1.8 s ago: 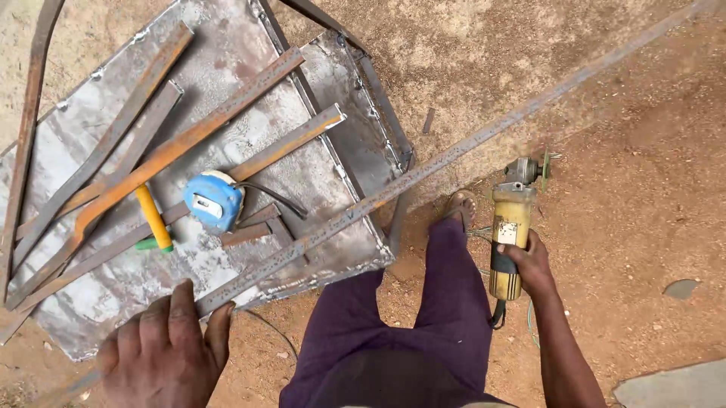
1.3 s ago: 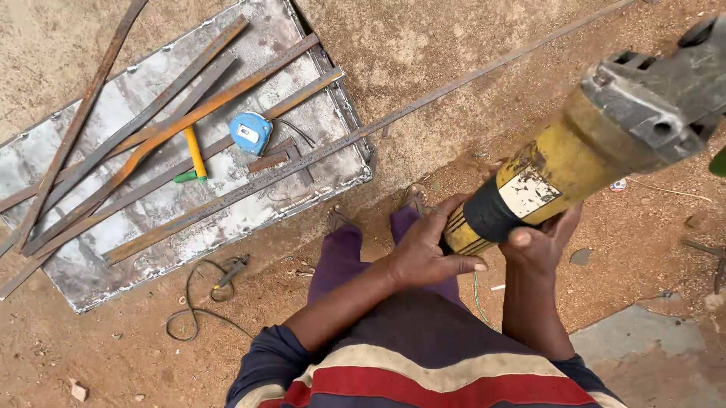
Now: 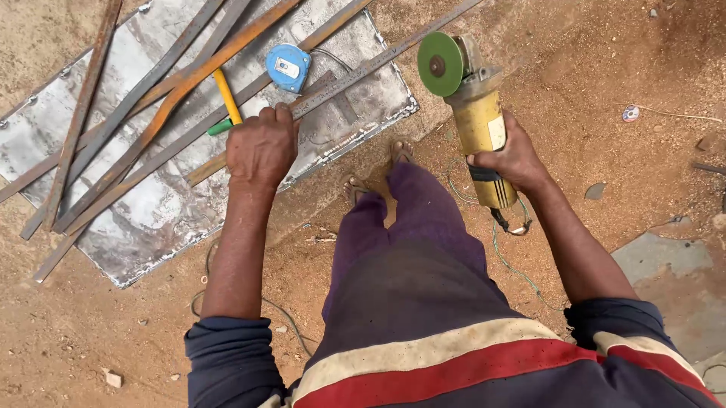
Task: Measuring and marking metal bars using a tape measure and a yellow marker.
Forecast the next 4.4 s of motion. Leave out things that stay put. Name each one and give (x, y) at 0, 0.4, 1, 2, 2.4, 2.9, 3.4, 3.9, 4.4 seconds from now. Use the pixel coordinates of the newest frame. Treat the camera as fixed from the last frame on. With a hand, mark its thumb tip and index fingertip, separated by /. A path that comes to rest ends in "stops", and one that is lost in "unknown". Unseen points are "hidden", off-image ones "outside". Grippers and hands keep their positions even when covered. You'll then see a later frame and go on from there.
yellow angle grinder with green disc: (476, 119) (473, 103) (466, 101) (463, 99) (461, 99) (461, 100) (461, 102) (458, 98) (458, 93)
long flat metal bar: (391, 53) (389, 62) (385, 68) stops
short flat metal bar with rusty end: (297, 109) (292, 121) (292, 123) (282, 126) (280, 130) (281, 130) (279, 131) (282, 129) (288, 123)
left hand: (297, 126)/(276, 120) (293, 135)/(271, 121) (295, 139)/(275, 123) (302, 141)/(278, 128) (302, 141)/(279, 131) stops
right hand: (471, 160)/(485, 117) (470, 143)/(486, 87) (468, 139)/(478, 81) (466, 139)/(482, 77) (464, 138)/(479, 79) (463, 140)/(477, 83) (462, 142)/(475, 86) (459, 137)/(474, 81) (460, 135)/(479, 73)

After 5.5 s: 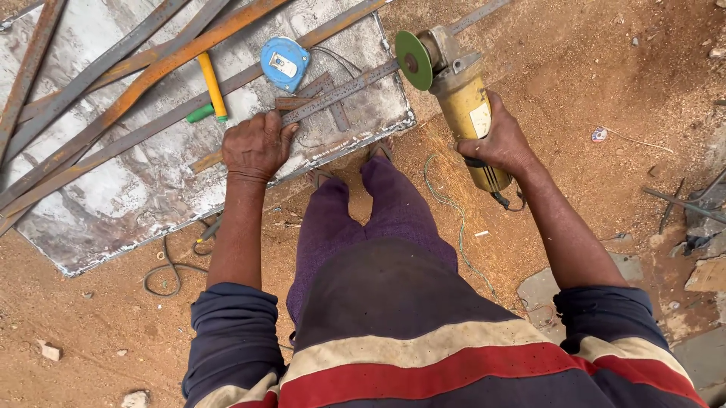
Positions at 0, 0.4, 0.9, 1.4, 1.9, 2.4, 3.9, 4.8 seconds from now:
yellow angle grinder with green disc: (463, 108) (462, 108) (476, 122) (469, 72) (423, 37) (403, 25) (444, 148) (436, 146)
long flat metal bar: (389, 68) (389, 67) (412, 57) (359, 79) (372, 83) (458, 15) (458, 15) (447, 18)
short flat metal bar with rusty end: (296, 114) (295, 114) (297, 123) (132, 214) (193, 194) (102, 314) (336, 75) (344, 77)
left hand: (297, 126)/(273, 120) (296, 125)/(273, 119) (289, 140)/(271, 130) (128, 227)/(96, 233) (174, 213)/(159, 203) (76, 371)/(18, 326) (312, 90)/(313, 79) (322, 97)/(324, 90)
right hand: (459, 149)/(483, 89) (458, 151)/(481, 92) (469, 162)/(493, 109) (456, 118)/(455, 66) (418, 75)/(413, 22) (395, 75)/(406, 5) (440, 190)/(447, 130) (430, 186)/(441, 130)

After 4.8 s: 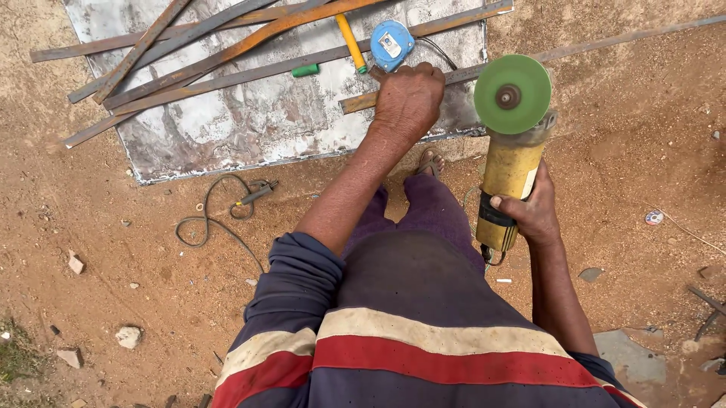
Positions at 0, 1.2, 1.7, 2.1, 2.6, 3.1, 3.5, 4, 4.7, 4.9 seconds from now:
yellow angle grinder with green disc: (510, 162) (542, 170) (525, 150) (524, 151) (527, 152) (525, 153) (527, 154) (542, 157) (539, 143) (540, 143)
long flat metal bar: (556, 53) (494, 77) (472, 92) (469, 95) (470, 100) (470, 96) (474, 92) (500, 73) (507, 65) (565, 54)
short flat metal bar with rusty end: (447, 78) (369, 101) (374, 116) (374, 119) (375, 120) (375, 118) (376, 116) (383, 102) (367, 102) (376, 102)
left hand: (420, 91)/(425, 85) (362, 116)/(358, 95) (360, 129)/(360, 112) (359, 132)/(360, 114) (360, 134)/(362, 115) (362, 131)/(361, 113) (363, 129)/(363, 111) (376, 113)/(375, 92) (358, 113)/(336, 108) (371, 113)/(338, 112)
right hand: (496, 196)/(518, 151) (523, 203)/(560, 162) (514, 186)/(549, 140) (513, 189)/(551, 138) (514, 190)/(555, 142) (513, 189)/(553, 142) (517, 191)/(555, 144) (526, 188)/(565, 147) (527, 179)/(565, 135) (527, 179)/(566, 133)

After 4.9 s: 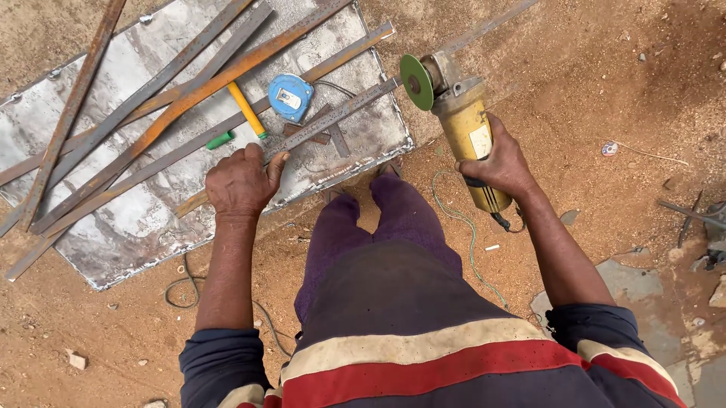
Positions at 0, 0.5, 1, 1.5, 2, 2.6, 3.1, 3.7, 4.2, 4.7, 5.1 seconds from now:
left hand: (287, 156)/(255, 165) (301, 154)/(268, 164) (289, 161)/(253, 168) (291, 161)/(258, 172) (291, 159)/(260, 163) (291, 156)/(260, 161) (290, 154)/(259, 158) (291, 151)/(261, 154) stops

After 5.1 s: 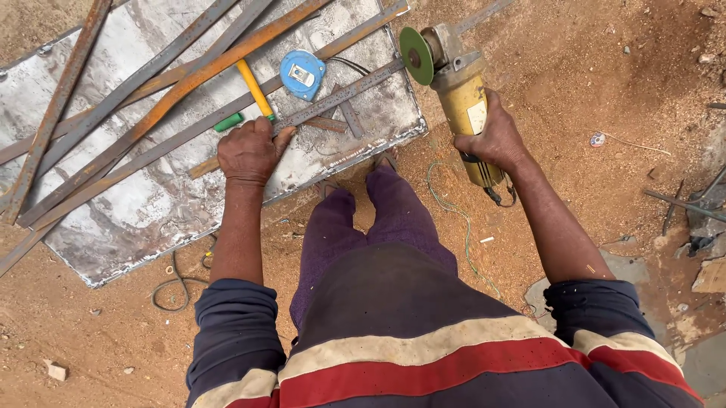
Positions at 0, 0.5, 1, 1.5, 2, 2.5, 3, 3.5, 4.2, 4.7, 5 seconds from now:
yellow angle grinder with green disc: (462, 104) (460, 108) (496, 140) (515, 82) (440, 42) (456, 30) (451, 29) (447, 26) (447, 30) (447, 20) (470, 14)
long flat metal bar: (461, 27) (458, 29) (426, 56) (392, 104) (356, 114) (392, 86) (398, 163) (417, 80) (415, 74) stops
short flat metal bar with rusty end: (295, 119) (295, 118) (290, 133) (118, 241) (182, 210) (240, 182) (138, 318) (219, 220) (94, 285) (427, 106) (383, 60)
short gray flat metal strip: hidden hidden hidden hidden hidden hidden hidden (251, 180) (221, 199) (185, 223) (185, 223)
left hand: (297, 130)/(265, 133) (294, 130)/(265, 134) (291, 148)/(258, 147) (108, 263)/(67, 274) (165, 232)/(144, 224) (225, 214)/(216, 206) (123, 360)/(78, 335) (217, 250)/(216, 237) (102, 303)/(68, 295) (378, 153)/(361, 127) (370, 86)/(354, 69)
right hand: (458, 144)/(485, 90) (459, 146)/(482, 92) (483, 169)/(507, 132) (496, 121)/(499, 79) (434, 75)/(431, 24) (448, 62)/(447, 15) (446, 59)/(449, 9) (441, 57)/(448, 9) (439, 55)/(445, 10) (446, 50)/(440, 13) (469, 40)/(437, 26)

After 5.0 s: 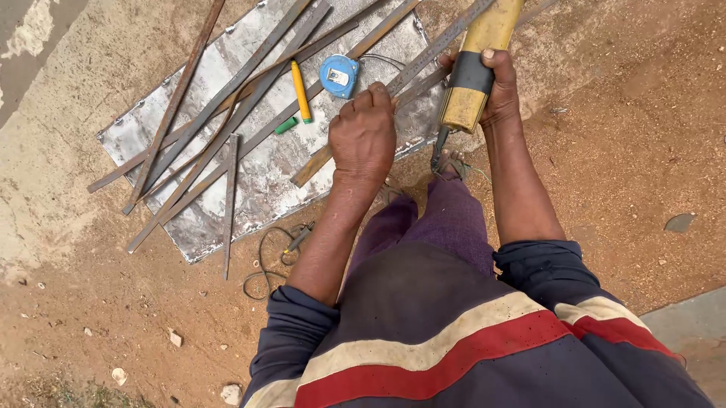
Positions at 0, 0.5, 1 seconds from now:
yellow angle grinder with green disc: (488, 40) (573, 116) (558, 146)
long flat metal bar: (429, 83) (429, 83) (475, 59)
short flat metal bar with rusty end: (397, 84) (401, 109) (403, 96)
left hand: (386, 107)/(372, 93) (388, 120)/(383, 116) (393, 105)/(390, 104)
right hand: (485, 62)/(460, 53) (556, 144)/(534, 128) (544, 172)/(529, 159)

